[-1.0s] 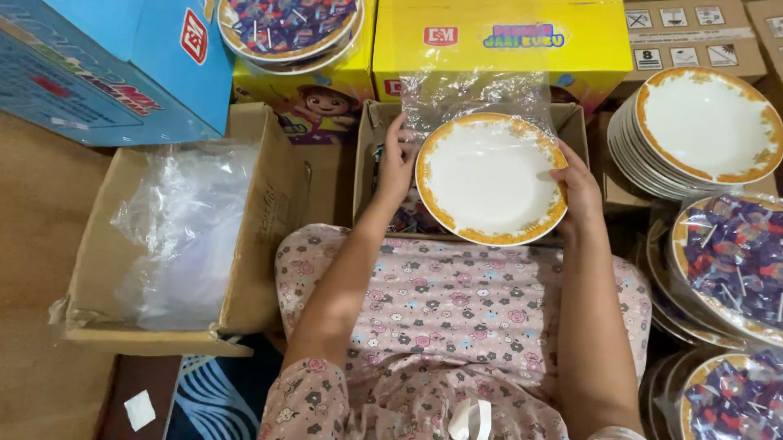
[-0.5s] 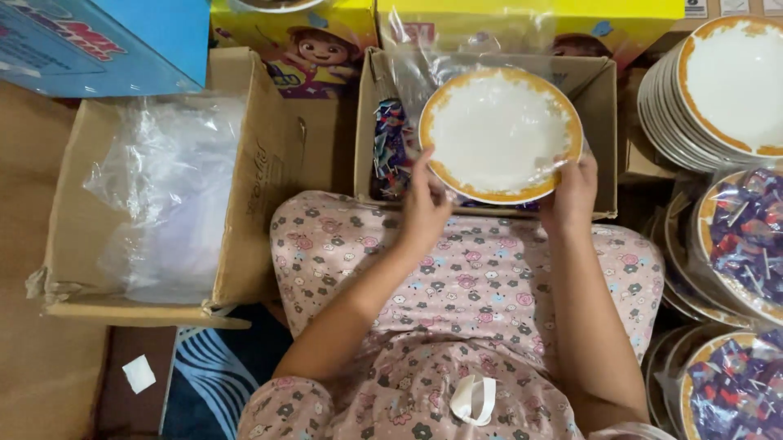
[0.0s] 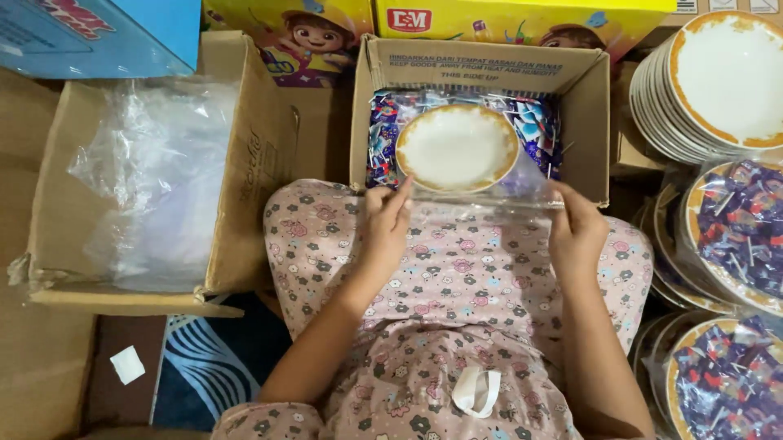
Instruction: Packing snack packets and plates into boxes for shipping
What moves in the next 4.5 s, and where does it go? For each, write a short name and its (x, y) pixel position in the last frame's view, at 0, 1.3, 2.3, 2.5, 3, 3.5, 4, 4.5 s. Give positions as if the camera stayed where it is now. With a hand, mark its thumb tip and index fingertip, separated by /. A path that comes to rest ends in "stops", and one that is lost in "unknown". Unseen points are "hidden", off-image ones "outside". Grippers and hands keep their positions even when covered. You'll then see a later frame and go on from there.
white plate with orange rim: (456, 148) (460, 144) (482, 148) (481, 149) (451, 143) (460, 148) stops
clear plastic bag: (467, 156) (465, 157) (484, 153) (482, 154) (463, 151) stops
left hand: (403, 206)/(407, 175) (411, 188)/(421, 178) (429, 166)/(427, 150) (422, 149)/(428, 147) (402, 140)/(398, 129) (448, 162)/(416, 130) (400, 143)/(404, 125) (405, 139)/(394, 121)
right hand: (551, 194)/(547, 184) (535, 191)/(537, 185) (567, 137)/(567, 132) (537, 166)/(553, 137) (531, 153)/(531, 153) (524, 154)/(526, 142) (517, 164)/(528, 145) (532, 149)/(535, 141)

